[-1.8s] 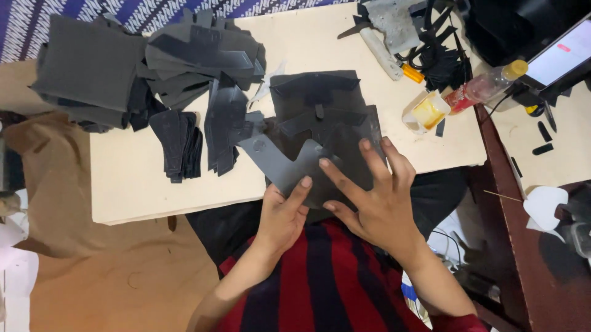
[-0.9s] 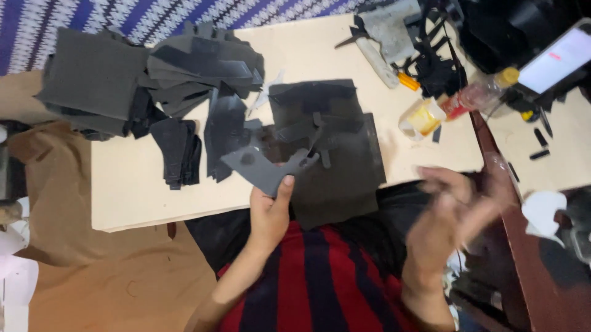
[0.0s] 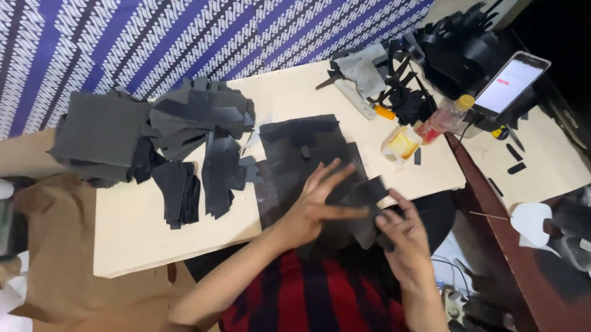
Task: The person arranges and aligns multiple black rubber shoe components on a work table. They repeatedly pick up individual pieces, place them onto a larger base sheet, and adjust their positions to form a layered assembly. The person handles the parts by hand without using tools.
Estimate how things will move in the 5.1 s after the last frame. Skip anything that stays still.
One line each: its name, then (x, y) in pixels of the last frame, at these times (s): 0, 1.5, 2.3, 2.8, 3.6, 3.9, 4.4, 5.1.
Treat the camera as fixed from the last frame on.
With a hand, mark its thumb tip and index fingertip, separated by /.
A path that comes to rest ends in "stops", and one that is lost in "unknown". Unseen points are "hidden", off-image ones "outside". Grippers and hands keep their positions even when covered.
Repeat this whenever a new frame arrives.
dark grey base sheet with attached pieces: (305, 171) (358, 151) (302, 189) (302, 185) (293, 187) stops
black T-shaped rubber shoe piece: (365, 210) (495, 232) (382, 197) (335, 188) (312, 180) (305, 180) stops
left hand: (335, 203)/(366, 213) (367, 106)/(386, 69) (235, 205)/(224, 198) (321, 197)/(300, 188) (292, 194)/(293, 191) (289, 195)/(292, 189) (289, 195)/(292, 189) (289, 200)/(298, 188)
right hand: (380, 219)/(390, 191) (508, 237)/(561, 244) (406, 199)/(442, 151) (361, 193)/(370, 144) (324, 177)/(327, 142) (320, 176)/(323, 141) stops

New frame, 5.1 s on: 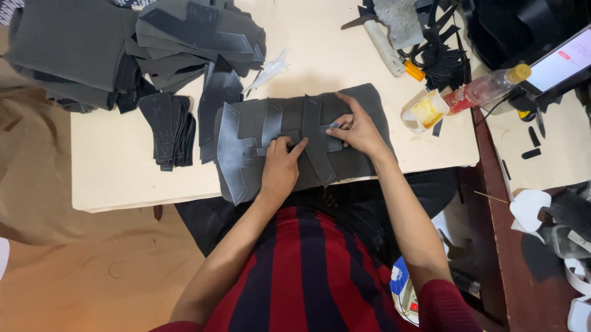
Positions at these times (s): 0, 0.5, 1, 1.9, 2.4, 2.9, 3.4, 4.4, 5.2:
dark grey base sheet with attached pieces: (303, 140) (303, 140) (303, 140) (303, 140) (303, 140) (301, 146) (308, 148) (336, 154) (336, 154)
black T-shaped rubber shoe piece: (319, 140) (321, 140) (328, 148) (328, 148) (328, 148) (328, 144) (331, 145) (352, 140) (352, 140)
left hand: (293, 153)/(305, 141) (298, 153)/(306, 142) (311, 153)/(305, 139) (313, 153)/(306, 140) (285, 152)/(287, 129) (231, 155)/(211, 156) (243, 151)/(230, 153) (216, 123)/(203, 117) (231, 106)/(199, 88)
right hand: (328, 133)/(338, 95) (329, 133)/(339, 95) (342, 98)/(384, 57) (282, 91)/(295, 57) (289, 163)/(307, 121) (362, 148)/(402, 115) (375, 135)/(417, 110) (390, 136)/(425, 113) (420, 112)/(425, 113)

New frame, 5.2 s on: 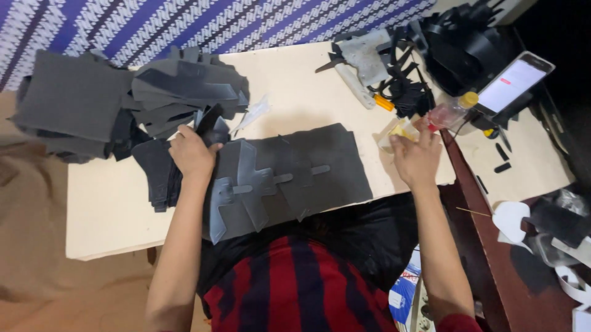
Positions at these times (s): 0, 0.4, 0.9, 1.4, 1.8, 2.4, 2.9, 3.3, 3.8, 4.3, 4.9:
black T-shaped rubber shoe piece: (211, 127) (182, 113) (266, 164) (289, 190) (293, 202) (293, 201) (289, 188) (302, 200) (303, 205) (295, 187) (288, 174)
left hand: (218, 147)/(188, 133) (171, 121)/(168, 111) (243, 172)/(243, 158) (290, 192)/(293, 181) (300, 207)/(312, 199) (299, 208)/(309, 187) (291, 192)/(296, 179) (299, 198)/(303, 182) (303, 202)/(305, 187) (256, 168)/(258, 169) (308, 190)/(304, 164)
right hand: (390, 138)/(396, 138) (406, 151)/(412, 148) (402, 157)/(417, 154) (359, 259)/(347, 207) (333, 259)/(319, 206) (340, 257)/(317, 213) (360, 259)/(342, 200) (315, 238)/(300, 189) (310, 233)/(300, 185) (357, 225)/(387, 163) (334, 236)/(349, 201)

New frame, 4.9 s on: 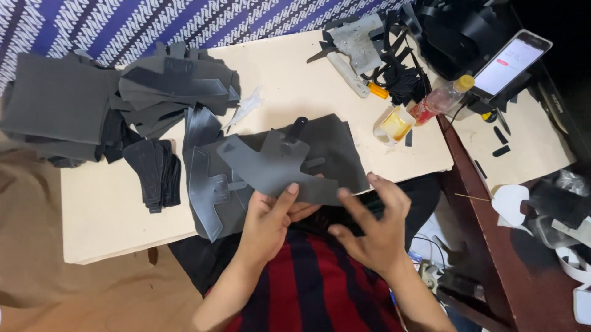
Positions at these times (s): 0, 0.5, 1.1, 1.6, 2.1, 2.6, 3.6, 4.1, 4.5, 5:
dark grey base sheet with attached pieces: (309, 161) (309, 161) (275, 176) (273, 170) stops
black T-shaped rubber shoe piece: (277, 168) (279, 172) (355, 184) (369, 151) (371, 153) (347, 154) (326, 155) (325, 155) (325, 161) (325, 161)
left hand: (299, 184)/(294, 156) (294, 192)/(288, 164) (325, 167)/(349, 146) (305, 134)/(320, 116) (319, 163)/(315, 160) (304, 167)/(303, 163) (301, 172)/(311, 160) (301, 172)/(312, 162) (301, 171)/(311, 161) (307, 175)/(312, 160)
right hand: (328, 229)/(342, 192) (325, 240)/(323, 198) (382, 181)/(397, 142) (390, 158)/(447, 132) (390, 154)/(444, 121) (364, 151)/(399, 124) (339, 157)/(364, 128) (352, 150)/(373, 120) (303, 131)/(327, 101) (276, 127)/(286, 94)

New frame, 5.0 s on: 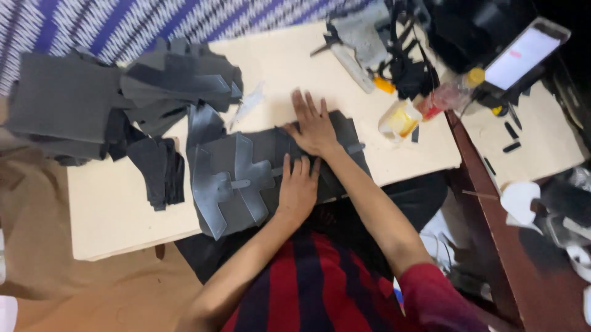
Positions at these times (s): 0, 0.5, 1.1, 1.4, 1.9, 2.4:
dark grey base sheet with attached pieces: (277, 172) (277, 172) (282, 175) (281, 175) (281, 176) (298, 160)
black T-shaped rubber shoe piece: (286, 157) (286, 157) (294, 168) (294, 169) (297, 165) (313, 149)
black T-shaped rubber shoe piece: (330, 164) (330, 164) (333, 158) (334, 158) (335, 156) (355, 141)
left hand: (313, 176)/(318, 160) (217, 213)/(221, 192) (207, 191)/(196, 198) (204, 188)/(190, 192) (204, 187)/(203, 177) (219, 175)/(211, 164)
right hand: (282, 127)/(292, 93) (300, 173)/(315, 128) (353, 157)/(390, 132) (354, 153)/(387, 125) (356, 149)/(391, 112) (377, 134)/(407, 94)

